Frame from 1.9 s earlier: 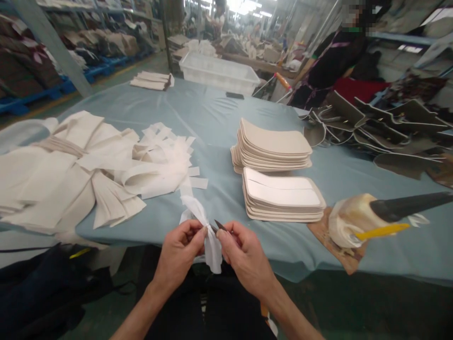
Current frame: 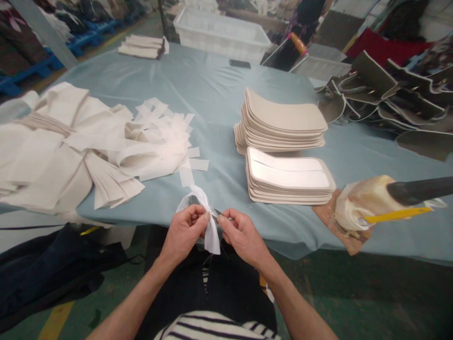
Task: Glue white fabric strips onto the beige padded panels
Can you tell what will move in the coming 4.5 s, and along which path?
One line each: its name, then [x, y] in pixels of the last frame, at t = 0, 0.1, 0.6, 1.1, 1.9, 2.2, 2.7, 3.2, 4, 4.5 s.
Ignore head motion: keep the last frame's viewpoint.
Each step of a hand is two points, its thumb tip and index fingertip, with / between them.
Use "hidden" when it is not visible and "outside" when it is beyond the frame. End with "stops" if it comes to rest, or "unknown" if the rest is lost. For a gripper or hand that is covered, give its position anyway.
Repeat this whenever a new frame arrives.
knotted white fabric strip: [210, 213] [209, 213] [206, 215] [207, 218] [219, 221] [223, 215] [219, 211] [222, 212] [220, 213] [232, 218]
small thread snips: [222, 215] [220, 214] [216, 217] [215, 219] [225, 224] [228, 224] [227, 211] [228, 213] hidden hidden
left hand: [213, 213]/[208, 219] [212, 213]/[208, 219] [208, 216]/[203, 223] [207, 220]/[202, 226] [223, 220]/[216, 223] [229, 219]/[219, 220] [221, 215]/[216, 221] [223, 217]/[220, 221] [223, 218]/[219, 219] [221, 228]/[216, 229]
right hand: [216, 216]/[223, 228] [215, 216]/[222, 227] [210, 218]/[217, 231] [211, 220]/[216, 231] [225, 223]/[226, 233] [228, 219]/[226, 231] [226, 208]/[230, 225] [226, 208]/[230, 225] [223, 211]/[226, 228] unknown

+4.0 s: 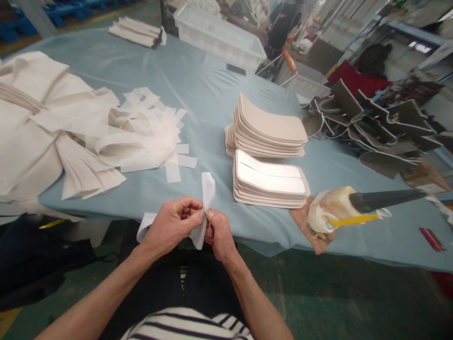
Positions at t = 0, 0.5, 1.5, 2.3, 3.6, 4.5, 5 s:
knotted white fabric strip: [205, 211] [216, 216] [207, 208] [204, 205] [197, 206] [198, 210] [196, 213]
left hand: [206, 215]/[202, 217] [203, 225]/[198, 227] [208, 212]/[203, 213] [208, 205]/[199, 213] [198, 207]/[194, 211] [198, 212]/[194, 216] [196, 216]/[194, 216]

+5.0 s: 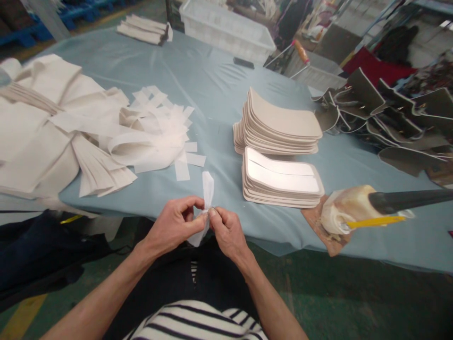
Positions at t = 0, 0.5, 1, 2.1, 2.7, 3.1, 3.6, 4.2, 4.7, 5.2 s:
small thread snips: hidden hidden hidden hidden hidden hidden [211, 209] [220, 210] [224, 214] [220, 216]
left hand: [207, 215]/[204, 214] [205, 217]/[204, 219] [207, 220]/[199, 223] [208, 215]/[205, 218] [213, 217]/[208, 223] [210, 207]/[202, 212] [205, 207]/[203, 209] [207, 205]/[209, 208] [204, 202]/[204, 204] [208, 202]/[201, 200]
right hand: [209, 210]/[216, 229] [209, 212]/[214, 234] [208, 214]/[214, 238] [215, 208]/[217, 231] [214, 210]/[217, 231] [219, 210]/[218, 234] [212, 204]/[213, 226] [205, 208]/[208, 209] [206, 208]/[207, 205] [207, 212]/[206, 209]

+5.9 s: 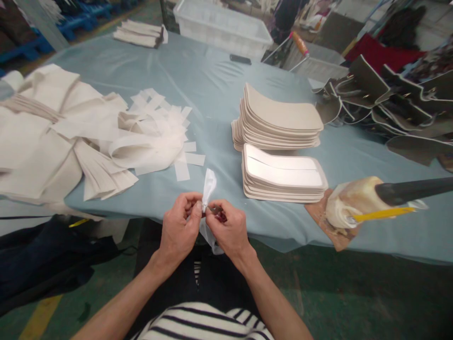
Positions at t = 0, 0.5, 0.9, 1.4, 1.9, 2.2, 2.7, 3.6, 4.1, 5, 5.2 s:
small thread snips: [219, 214] [222, 214] [220, 212] [220, 212] [219, 215] [216, 221] [224, 218] [210, 211] [209, 210] [211, 210] [213, 211]
left hand: [201, 202]/[200, 200] [201, 205]/[201, 202] [207, 201]/[202, 203] [204, 212]/[205, 212] [205, 212]/[203, 211] [201, 215]/[201, 215] [198, 214]/[200, 213] [202, 211]/[198, 213] [202, 210]/[198, 212] [204, 214]/[202, 216] [204, 216]/[203, 217]
right hand: [208, 213]/[205, 210] [206, 211]/[207, 213] [208, 210]/[207, 215] [207, 209]/[209, 216] [208, 214]/[207, 216] [211, 219]/[205, 218] [210, 213]/[212, 220] [205, 214]/[207, 226] [205, 212]/[208, 226] [207, 209]/[216, 227] [207, 211]/[217, 227]

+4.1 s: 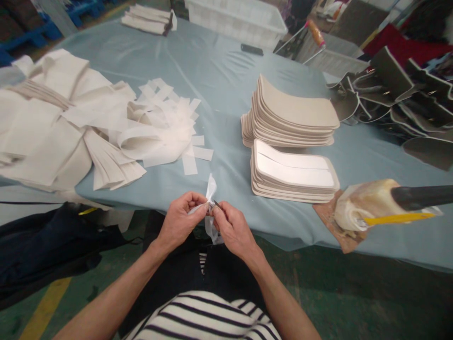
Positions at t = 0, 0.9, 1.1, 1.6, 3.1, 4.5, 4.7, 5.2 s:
knotted white fabric strip: [210, 202] [214, 204] [214, 204] [215, 206] [215, 208] [218, 207] [216, 205] [216, 204]
left hand: [211, 205]/[206, 206] [212, 208]/[210, 210] [212, 211]/[211, 211] [215, 212]/[213, 212] [213, 213]/[214, 217] [218, 208]/[216, 215] [214, 208]/[213, 212] [212, 209]/[212, 210]
right hand: [213, 207]/[216, 221] [215, 204]/[223, 222] [215, 206]/[224, 222] [216, 208]/[223, 224] [217, 210]/[225, 224] [224, 205]/[225, 223] [219, 208]/[226, 224] [220, 211]/[224, 225]

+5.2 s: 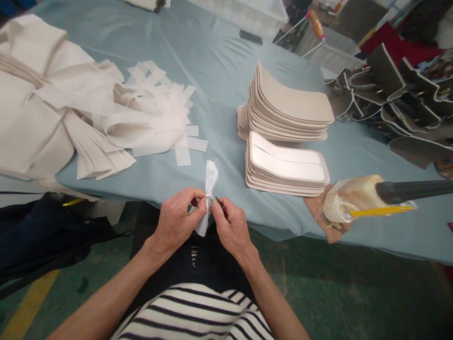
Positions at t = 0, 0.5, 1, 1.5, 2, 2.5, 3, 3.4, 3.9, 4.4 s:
knotted white fabric strip: [209, 195] [207, 197] [208, 197] [208, 200] [211, 200] [210, 203] [209, 205] [209, 200] [206, 203] [202, 200]
left hand: [204, 200]/[204, 202] [203, 201]/[203, 203] [203, 203]/[206, 205] [204, 205]/[207, 207] [205, 204]/[207, 205] [210, 203]/[205, 205] [207, 209]/[203, 213] [206, 198]/[200, 198] [205, 204]/[198, 205] [202, 193]/[200, 200]

